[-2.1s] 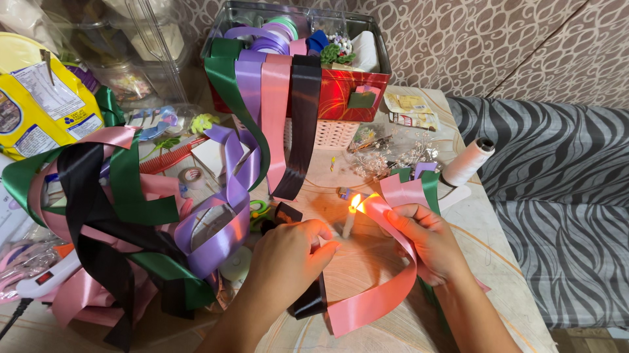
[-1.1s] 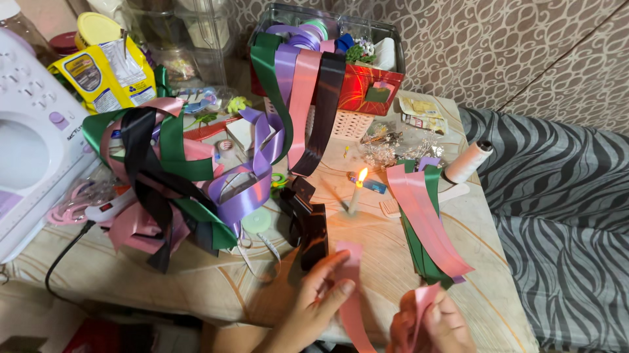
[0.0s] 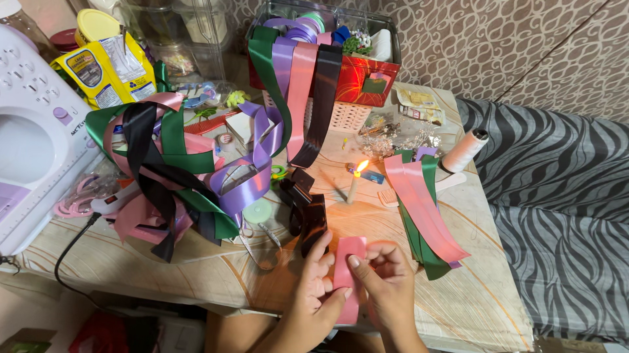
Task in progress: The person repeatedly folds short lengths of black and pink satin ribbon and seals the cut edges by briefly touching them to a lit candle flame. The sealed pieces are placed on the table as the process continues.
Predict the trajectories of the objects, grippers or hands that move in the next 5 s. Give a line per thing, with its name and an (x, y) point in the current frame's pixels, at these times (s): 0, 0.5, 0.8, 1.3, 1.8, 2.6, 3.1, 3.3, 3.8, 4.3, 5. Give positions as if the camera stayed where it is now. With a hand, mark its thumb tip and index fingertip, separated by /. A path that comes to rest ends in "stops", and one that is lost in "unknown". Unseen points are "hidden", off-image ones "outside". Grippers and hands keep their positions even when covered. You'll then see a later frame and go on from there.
short pink satin ribbon: (347, 278) (347, 282) (347, 283) (349, 280) (361, 258) (363, 254) (362, 254) (349, 258) (318, 245) (316, 243) (320, 248)
left hand: (347, 293)/(329, 234) (345, 295)/(325, 236) (346, 298)/(327, 237) (347, 296)/(339, 251) (352, 308)/(358, 304) (350, 303)/(360, 296) (327, 274)/(340, 268) (287, 260)/(310, 238) (334, 287)/(335, 256) (326, 280)/(323, 234) (328, 281)/(328, 241)
right hand: (355, 260)/(364, 251) (357, 259)/(356, 254) (357, 260)/(354, 256) (362, 253)/(359, 250) (376, 232)/(374, 231) (382, 227)/(381, 227) (389, 229)/(384, 229) (405, 243)/(396, 233) (340, 269)/(347, 265) (337, 265)/(344, 262) (339, 266)/(351, 258)

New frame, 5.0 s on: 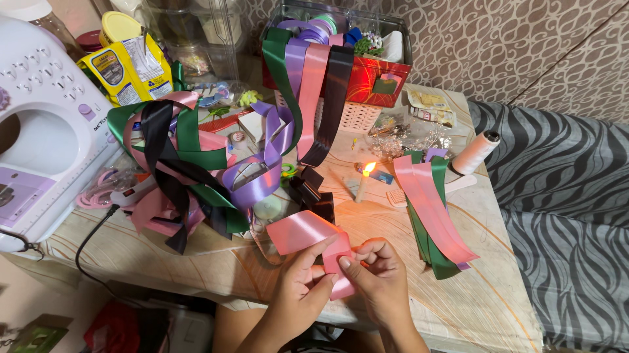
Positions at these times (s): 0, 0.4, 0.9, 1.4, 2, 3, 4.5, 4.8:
short pink satin ribbon: (327, 243) (325, 243) (344, 248) (343, 253) (342, 255) (339, 253) stops
left hand: (335, 276)/(336, 236) (330, 271)/(331, 239) (314, 254)/(325, 226) (338, 270)/(331, 228) (337, 270)/(347, 236) (336, 271)/(344, 238) stops
right hand: (346, 262)/(358, 254) (350, 257)/(361, 243) (364, 277)/(356, 255) (354, 250)/(357, 249) (346, 248)/(353, 247) (361, 246)/(367, 233) (344, 262)/(359, 234) (344, 262)/(358, 234)

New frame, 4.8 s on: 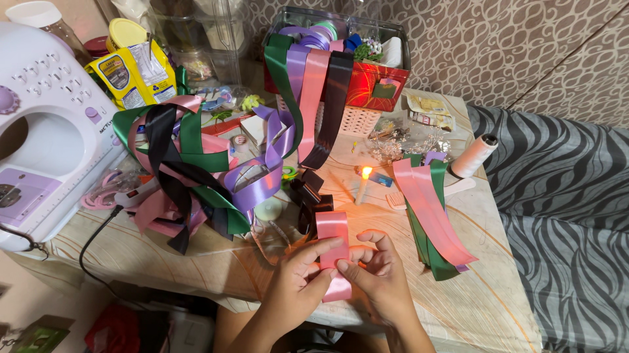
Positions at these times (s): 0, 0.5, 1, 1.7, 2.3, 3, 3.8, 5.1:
short pink satin ribbon: (334, 255) (334, 255) (334, 256) (336, 249) (319, 172) (345, 169) (349, 171) (335, 170)
left hand: (333, 270)/(340, 241) (332, 270)/(341, 241) (333, 271)/(341, 241) (334, 267)/(341, 241) (318, 184)/(324, 161) (341, 179)/(351, 159) (347, 182)/(358, 162) (331, 183)/(337, 158)
right hand: (343, 265)/(357, 237) (345, 264)/(358, 238) (344, 265)/(357, 238) (347, 252)/(364, 229) (327, 254)/(335, 254) (317, 294)/(311, 288) (316, 304)/(317, 300) (329, 277)/(326, 270)

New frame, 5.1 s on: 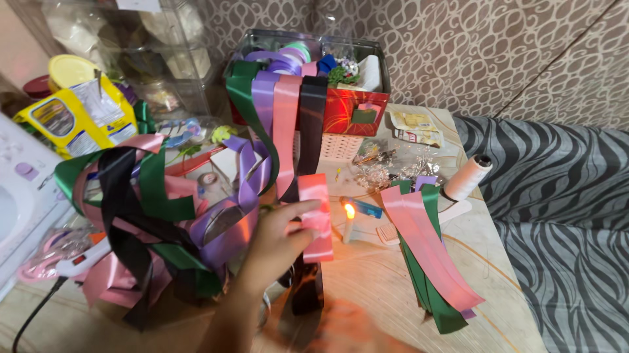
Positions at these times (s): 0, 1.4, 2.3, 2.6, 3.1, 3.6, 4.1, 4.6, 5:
short pink satin ribbon: (316, 218) (325, 290) (331, 297) (320, 303) (333, 272) (323, 255) (336, 213) stops
left hand: (313, 234)/(318, 204) (318, 321)/(326, 298) (309, 309)/(276, 277) (307, 315)/(305, 273) (304, 288)/(298, 262) (326, 257)/(331, 254) (332, 217)/(340, 217) stops
right hand: (320, 339)/(316, 331) (331, 314)/(352, 261) (335, 317)/(342, 312) (324, 319)/(319, 306) (354, 273)/(347, 276) (350, 272)/(351, 258) (360, 257)/(359, 247) stops

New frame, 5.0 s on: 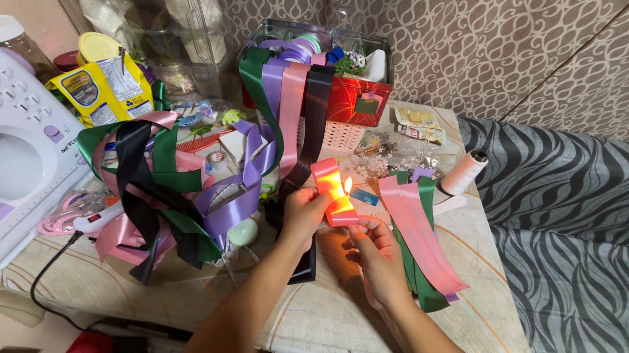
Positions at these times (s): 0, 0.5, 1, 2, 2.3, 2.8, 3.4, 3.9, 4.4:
short pink satin ribbon: (334, 192) (333, 192) (319, 253) (327, 248) (270, 223) (297, 229) (303, 227) stops
short pink satin ribbon: (417, 240) (417, 240) (417, 240) (417, 240) (417, 240) (417, 240) (427, 247) (402, 270) (385, 266)
left hand: (331, 194)/(338, 196) (330, 193)/(336, 198) (318, 252)/(326, 245) (319, 270)/(308, 243) (262, 245)/(248, 244) (291, 230)/(287, 220) (363, 298)/(359, 279) (410, 295)/(400, 239) (386, 304)/(369, 233)
right hand: (354, 228)/(354, 222) (355, 229)/(354, 223) (351, 249)/(343, 241) (345, 256)/(370, 221) (388, 237)/(415, 218) (446, 195)/(454, 188) (416, 224)/(427, 211) (408, 290)/(413, 251) (393, 228)/(384, 230)

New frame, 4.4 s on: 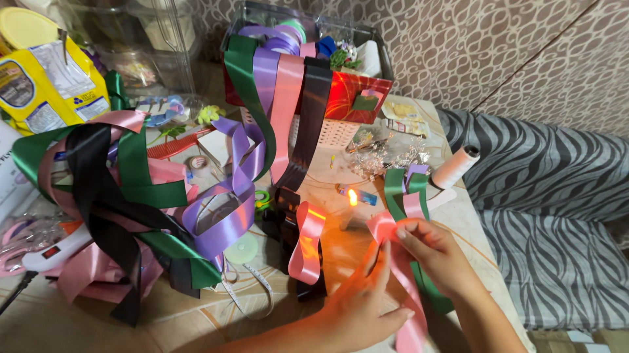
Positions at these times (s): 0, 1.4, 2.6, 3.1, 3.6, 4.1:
short pink satin ribbon: (403, 277) (395, 245) (396, 246) (420, 266) (467, 248) (413, 301)
left hand: (409, 317)/(381, 242) (404, 313)/(393, 300) (404, 311)/(396, 284) (407, 287)/(388, 234) (415, 322)/(401, 267) (408, 279)/(398, 264)
right hand: (402, 233)/(392, 236) (389, 206)/(382, 209) (391, 215)/(385, 217) (437, 287)/(431, 261) (545, 262)/(543, 255) (414, 271)/(421, 224)

